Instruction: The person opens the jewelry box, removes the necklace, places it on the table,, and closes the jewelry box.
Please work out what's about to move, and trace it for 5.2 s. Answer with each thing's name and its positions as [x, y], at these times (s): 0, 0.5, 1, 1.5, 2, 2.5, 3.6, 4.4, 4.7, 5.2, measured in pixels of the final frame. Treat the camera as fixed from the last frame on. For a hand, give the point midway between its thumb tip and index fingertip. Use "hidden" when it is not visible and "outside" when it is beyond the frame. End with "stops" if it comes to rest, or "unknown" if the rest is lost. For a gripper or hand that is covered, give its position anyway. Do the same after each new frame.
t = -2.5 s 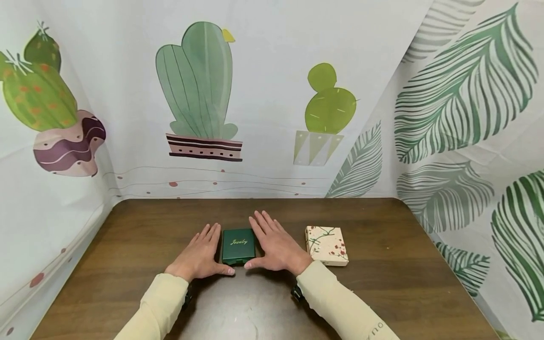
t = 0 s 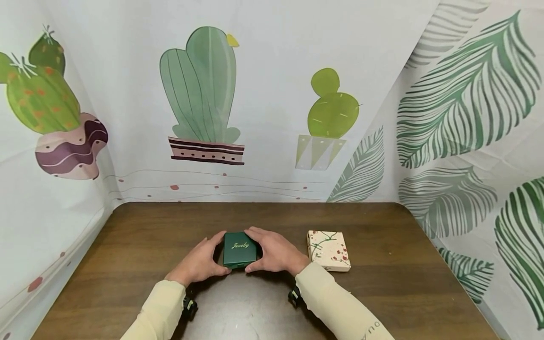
green jewelry box lid with gold lettering: [240, 247] [241, 245] [240, 244] [239, 243] [240, 240] [239, 239] [239, 234] [239, 232] stops
green jewelry box base with necklace: [240, 263] [241, 260] [240, 259] [239, 258] [240, 256] [239, 254] [239, 250] stops
left hand: [229, 252] [228, 250] [229, 248] [229, 247] [230, 245] [229, 243] [229, 240] [229, 237] [228, 236] [225, 234]
right hand: [246, 250] [247, 248] [247, 247] [247, 246] [246, 244] [246, 242] [246, 237] stops

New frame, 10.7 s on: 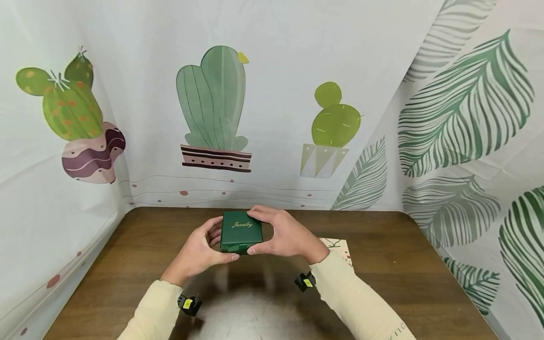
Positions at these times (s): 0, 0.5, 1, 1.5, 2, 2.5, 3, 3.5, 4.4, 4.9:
green jewelry box lid with gold lettering: [242, 228] [242, 227] [243, 227] [245, 226] [247, 227] [249, 226] [253, 226] [256, 226] [264, 226] [266, 226]
green jewelry box base with necklace: [240, 247] [238, 247] [237, 246] [234, 242] [233, 239] [231, 236] [229, 235] [228, 235] stops
left hand: [235, 236] [234, 236] [234, 237] [232, 238] [230, 238] [228, 238] [226, 237] [224, 238] [222, 239] [220, 239]

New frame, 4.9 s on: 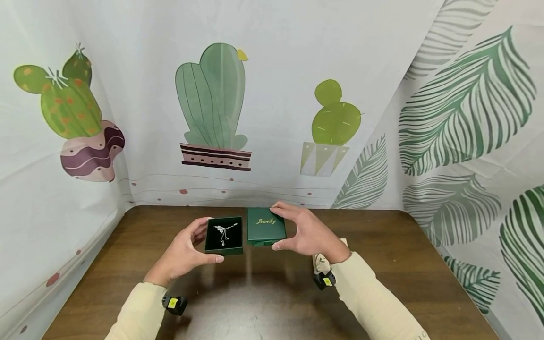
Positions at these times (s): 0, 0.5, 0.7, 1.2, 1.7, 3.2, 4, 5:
green jewelry box base with necklace: [224, 235] [223, 235] [221, 236] [218, 237] [218, 239] [217, 252] [215, 255] [214, 258]
left hand: [220, 238] [218, 238] [216, 239] [213, 241] [213, 242] [210, 252] [208, 257] [208, 261]

